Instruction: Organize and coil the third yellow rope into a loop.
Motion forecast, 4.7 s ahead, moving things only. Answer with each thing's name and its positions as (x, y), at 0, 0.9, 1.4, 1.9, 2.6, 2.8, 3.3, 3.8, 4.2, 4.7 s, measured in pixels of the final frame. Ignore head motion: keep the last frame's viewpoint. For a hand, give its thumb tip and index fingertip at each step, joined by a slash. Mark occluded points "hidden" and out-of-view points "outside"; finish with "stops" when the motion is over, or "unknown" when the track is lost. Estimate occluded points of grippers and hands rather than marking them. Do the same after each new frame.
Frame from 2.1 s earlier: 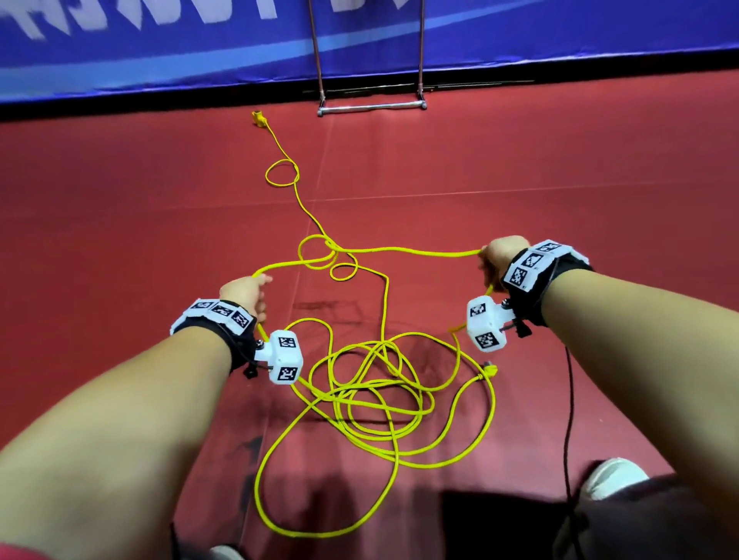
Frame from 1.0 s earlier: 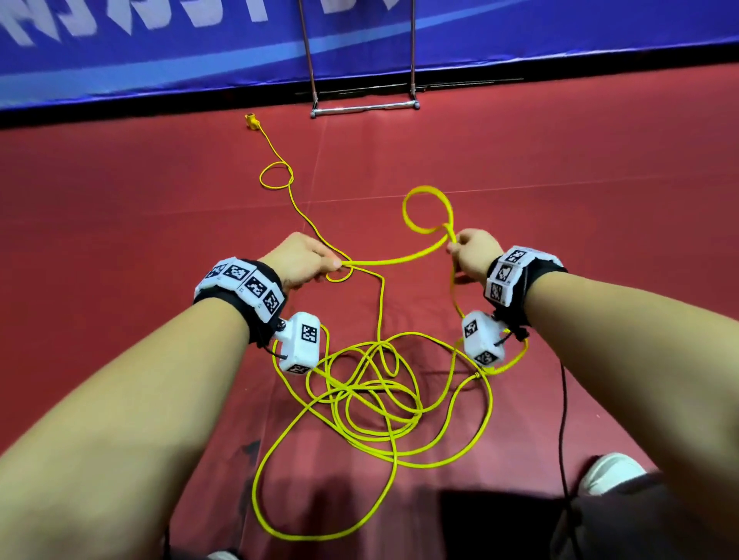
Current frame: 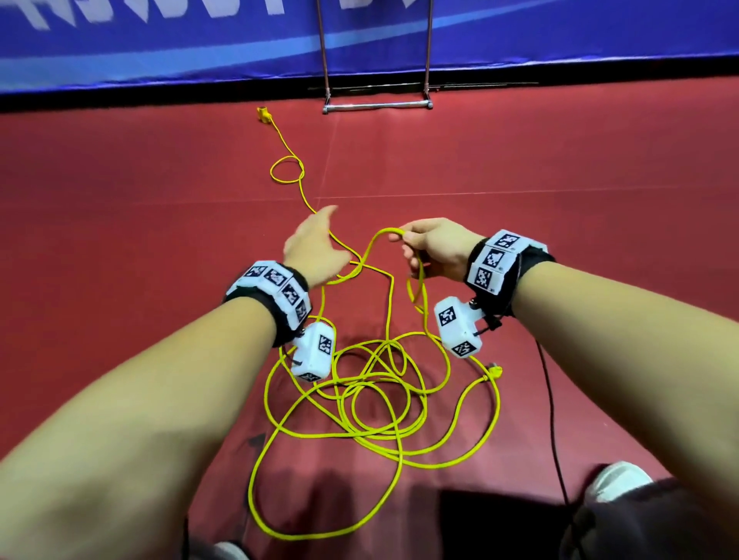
long yellow cord with plug and socket: (383, 348) (384, 345) (381, 347) (379, 347) (380, 347) (384, 350) (377, 357) (382, 373) (384, 375) (368, 377)
left hand: (346, 255)/(334, 209) (387, 184)/(395, 196) (274, 250)/(261, 255) (297, 300)/(292, 278) (374, 243)/(369, 260) (365, 199)/(365, 218) (319, 259)/(321, 274) (391, 253)/(388, 274) (399, 232)/(402, 243) (357, 177)/(363, 181)
right hand: (406, 236)/(391, 241) (414, 299)/(433, 259) (481, 278)/(476, 280) (415, 239)/(404, 238) (393, 260)/(388, 259) (425, 279)/(420, 283) (455, 245)/(454, 254) (422, 271)/(409, 271) (424, 270)/(396, 251) (428, 302)/(434, 295)

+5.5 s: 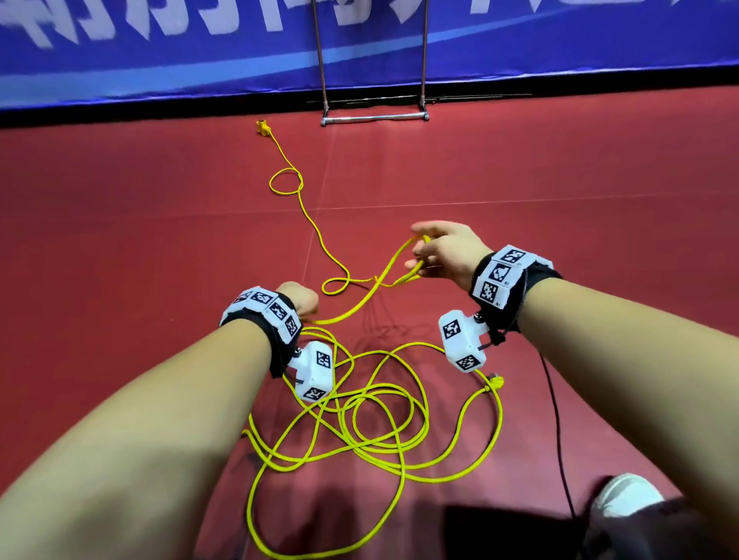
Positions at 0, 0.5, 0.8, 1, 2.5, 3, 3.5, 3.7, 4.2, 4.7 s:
long yellow cord with plug and socket: (368, 390) (357, 392) (359, 394) (362, 391) (373, 389) (372, 388) (363, 389) (362, 390) (372, 386) (382, 382)
left hand: (316, 304)/(314, 303) (372, 260)/(375, 285) (378, 301)/(381, 309) (381, 259)/(391, 290) (376, 249)/(384, 252) (362, 272)/(368, 278) (339, 249)/(343, 245) (366, 227)/(373, 228) (416, 287)/(432, 283) (350, 230)/(369, 236)
right hand: (420, 254)/(412, 235) (386, 313)/(360, 309) (382, 308)/(360, 307) (398, 289)/(378, 286) (411, 261)/(408, 281) (404, 269)/(397, 262) (378, 306)/(377, 306) (382, 274)/(376, 265) (418, 235)/(419, 245) (402, 292)/(388, 298)

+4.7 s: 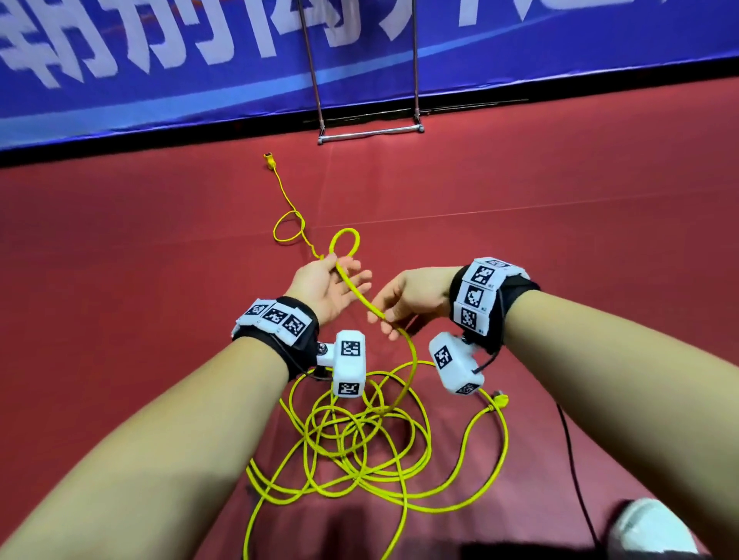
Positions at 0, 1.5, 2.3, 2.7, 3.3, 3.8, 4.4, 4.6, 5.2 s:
long yellow cord with plug and socket: (372, 413) (350, 418) (363, 408) (357, 411) (373, 411) (360, 412) (375, 412) (372, 407) (361, 413)
left hand: (334, 255)/(354, 260) (373, 267)/(382, 271) (327, 255)/(339, 262) (335, 277)/(342, 274) (391, 312)/(415, 308) (329, 263)/(345, 269) (408, 317)/(426, 311) (375, 316)/(395, 314) (329, 281)/(337, 283)
right hand: (389, 317)/(373, 324) (384, 280)/(378, 288) (385, 290)/(362, 284) (381, 327)/(358, 328) (406, 261)/(393, 253) (384, 333)/(353, 327) (403, 263)/(396, 270) (395, 268)/(379, 260) (404, 351)/(381, 352)

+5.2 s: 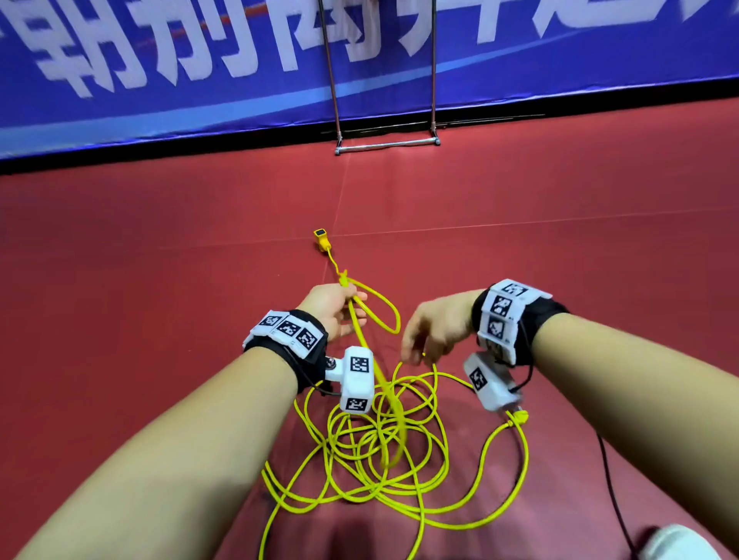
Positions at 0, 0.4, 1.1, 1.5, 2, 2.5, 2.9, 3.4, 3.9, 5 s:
long yellow cord with plug and socket: (383, 423) (396, 421) (388, 424) (383, 427) (380, 425) (394, 423) (396, 428) (387, 422) (398, 428) (386, 427)
left hand: (355, 290)/(362, 292) (419, 314)/(416, 296) (368, 289)/(370, 279) (376, 286)/(381, 297) (347, 303)/(352, 313) (380, 286)/(382, 298) (389, 275)/(396, 286) (357, 292)/(361, 300) (389, 296)/(395, 302) (329, 319)/(335, 326)
right hand: (429, 362)/(406, 363) (412, 260)/(419, 275) (415, 293)/(399, 300) (415, 279)/(413, 272) (450, 218)/(449, 222) (430, 280)/(415, 252) (403, 283)/(409, 278) (434, 230)/(437, 230) (398, 311)/(399, 302) (404, 236)/(409, 241)

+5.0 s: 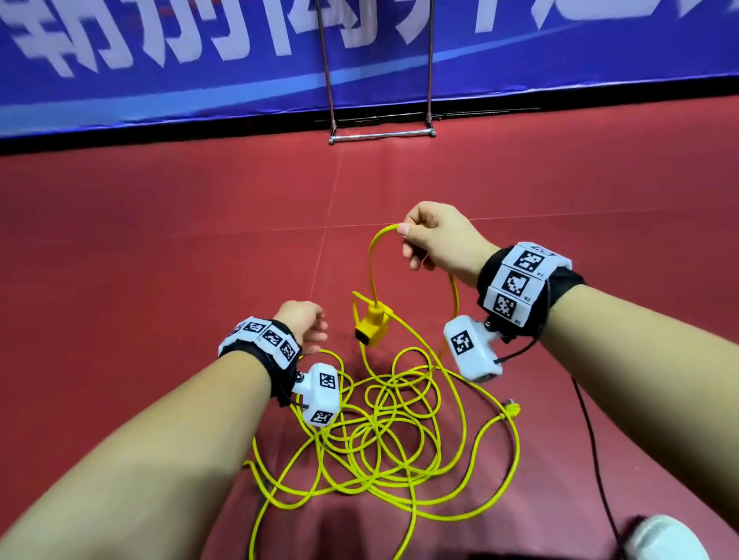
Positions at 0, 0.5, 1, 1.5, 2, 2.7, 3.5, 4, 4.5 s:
long yellow cord with plug and socket: (381, 420) (388, 417) (388, 417) (386, 419) (387, 425) (380, 439) (401, 433) (403, 426) (395, 422)
left hand: (323, 311)/(329, 318) (371, 298)/(390, 348) (331, 346)/(337, 345) (313, 309)/(320, 310) (287, 211)/(285, 210) (246, 125)/(261, 129) (342, 215)/(351, 221) (317, 227)/(319, 212) (309, 230)/(312, 228)
right hand: (401, 226)/(407, 231) (389, 221)/(398, 229) (399, 283)/(412, 287) (402, 313)/(406, 324) (433, 324)/(435, 326) (492, 332)/(503, 340) (411, 258)/(400, 250) (397, 304)/(397, 304) (403, 221)/(395, 222)

